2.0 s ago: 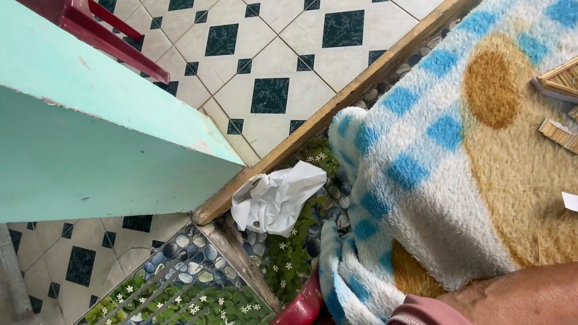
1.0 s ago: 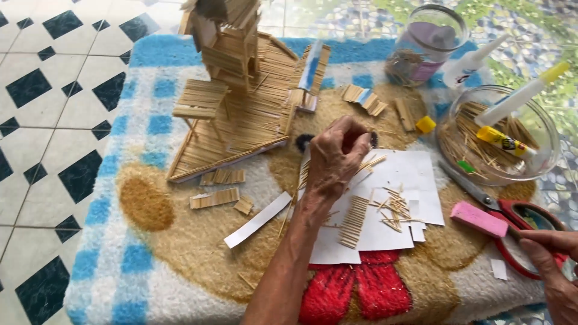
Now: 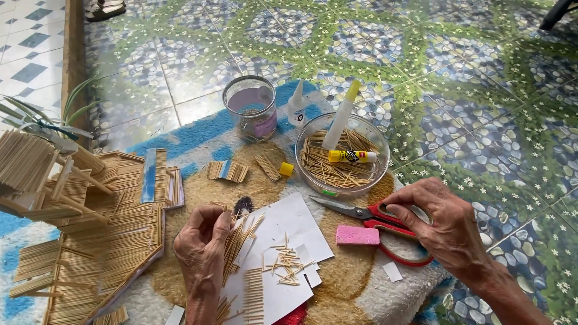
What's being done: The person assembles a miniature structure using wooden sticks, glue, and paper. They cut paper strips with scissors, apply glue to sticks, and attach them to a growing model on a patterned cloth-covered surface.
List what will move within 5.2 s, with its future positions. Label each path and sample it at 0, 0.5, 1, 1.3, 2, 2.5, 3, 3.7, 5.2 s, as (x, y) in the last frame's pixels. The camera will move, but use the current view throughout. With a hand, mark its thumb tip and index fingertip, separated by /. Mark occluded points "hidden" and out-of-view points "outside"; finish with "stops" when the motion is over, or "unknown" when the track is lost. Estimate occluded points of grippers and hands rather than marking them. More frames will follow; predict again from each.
small bunch of short toothpick pieces: (226, 208) (220, 210) (218, 212) (216, 213) (225, 211) (224, 210) (226, 211) (222, 213) (211, 221)
left hand: (227, 215)/(228, 216) (222, 212)/(222, 217) (218, 216)/(219, 220) (216, 217)/(217, 221) (224, 216)/(226, 219) (225, 216)/(224, 215) (226, 216)/(226, 217) (223, 218)/(224, 222) (212, 225)/(213, 230)
right hand: (388, 211)/(386, 202) (312, 296)/(310, 287) (275, 293)/(272, 287) (259, 303)/(255, 304) (350, 195)/(353, 186) (364, 142)/(365, 140) (337, 171)/(343, 172) (329, 177)/(322, 164) outside

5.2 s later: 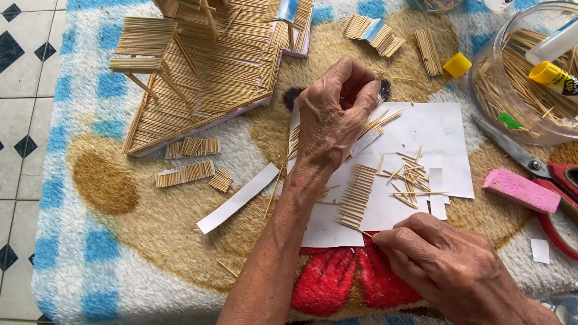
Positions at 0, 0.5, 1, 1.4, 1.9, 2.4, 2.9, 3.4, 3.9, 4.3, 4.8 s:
single toothpick: (363, 233) (369, 226) (374, 219) (374, 215) (374, 210) (381, 201) (384, 189) (389, 187) (389, 182) (390, 180) (383, 185)
right hand: (387, 250)/(374, 235) (386, 243)/(377, 236) (386, 233)/(385, 215) (385, 224)/(379, 206) (382, 217)/(377, 192) (391, 210)/(386, 185) (392, 193)/(384, 168) (395, 192)/(391, 166) (398, 186)/(396, 160) (394, 185)/(391, 160) (392, 191)/(378, 170)

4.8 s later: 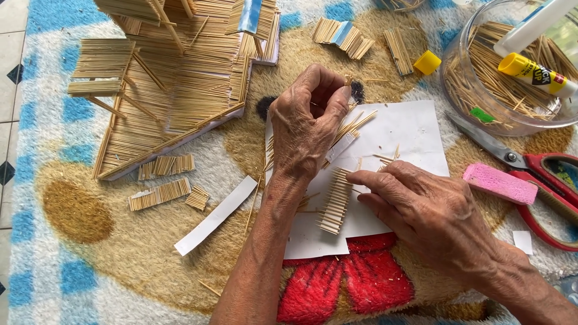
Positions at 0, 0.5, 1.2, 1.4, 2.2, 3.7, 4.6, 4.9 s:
fence-like strip of short toothpicks glued on paper: (336, 200) (336, 200) (351, 212) (351, 214) (343, 217) stops
single toothpick: (357, 191) (368, 179) (373, 197) (375, 202) (371, 208) (369, 210) (384, 190) (376, 229)
right hand: (366, 196)/(350, 176) (376, 185)/(370, 155) (416, 205)/(385, 195) (405, 210)/(390, 199) (401, 220)/(385, 206) (401, 227)/(376, 209) (407, 204)/(396, 185) (408, 238)/(388, 220)

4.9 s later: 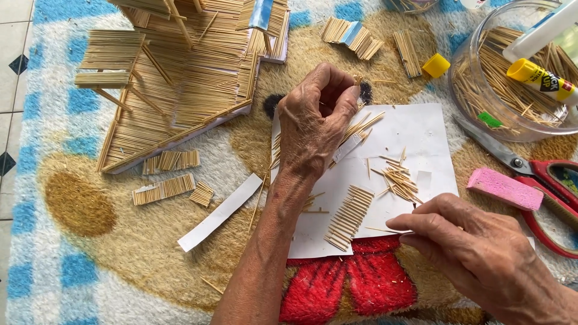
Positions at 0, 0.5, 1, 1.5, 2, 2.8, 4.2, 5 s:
single toothpick: (381, 230) (364, 232) (372, 227) (381, 218) (374, 234) (361, 236) (338, 252) (350, 242)
right hand: (413, 240)/(393, 222) (392, 245)/(378, 229) (406, 242)/(390, 226) (412, 235)/(399, 218) (405, 249)/(389, 231) (389, 250)/(376, 235) (357, 270)/(349, 255) (358, 253)/(354, 222)

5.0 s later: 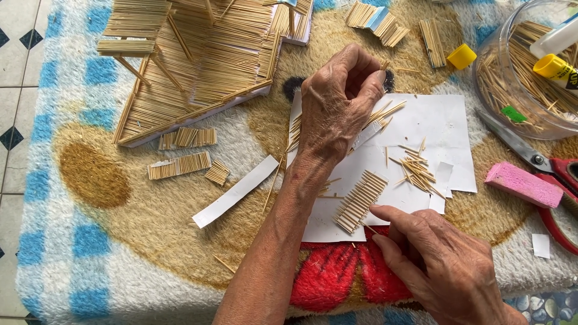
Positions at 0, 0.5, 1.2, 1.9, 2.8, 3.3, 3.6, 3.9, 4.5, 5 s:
fence-like strip of short toothpicks glued on paper: (361, 201) (359, 199) (362, 200) (412, 203) outside outside outside outside stops
small bunch of short toothpick pieces: (384, 66) (384, 66) (384, 66) (393, 61) (392, 59) (389, 57) (390, 56) (391, 54) (387, 61) (392, 60)
left hand: (379, 77)/(375, 83) (381, 74)/(376, 84) (380, 77)/(375, 85) (386, 71)/(385, 79) (389, 65)/(386, 72) (386, 63)/(385, 71) (386, 63)/(386, 69) (385, 63)/(385, 68) (391, 67)/(383, 72) (392, 64)/(386, 67)
right hand: (377, 239)/(376, 208) (379, 228)/(368, 200) (388, 233)/(371, 206) (454, 235)/(438, 211) outside outside outside outside (481, 89)/(479, 83) (527, 103)/(531, 93)

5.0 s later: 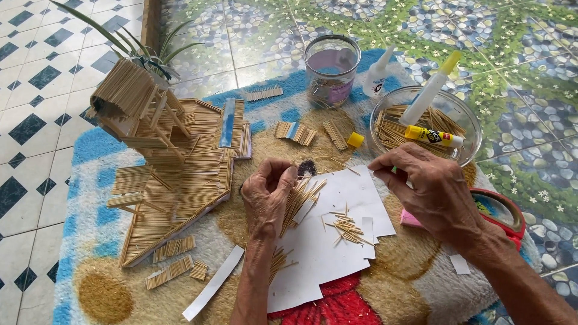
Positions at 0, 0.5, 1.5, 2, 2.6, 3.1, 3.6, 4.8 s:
red-handled scissors: (488, 214) (488, 214) (488, 214) hidden hidden (461, 219) (465, 216) outside
small bunch of short toothpick pieces: (294, 164) (267, 162) outside hidden hidden outside outside outside
left hand: (295, 167)/(292, 169) (269, 168)/(269, 169) outside unknown
right hand: (377, 174)/(375, 169) (506, 241)/(497, 226) (459, 205)/(454, 177) unknown

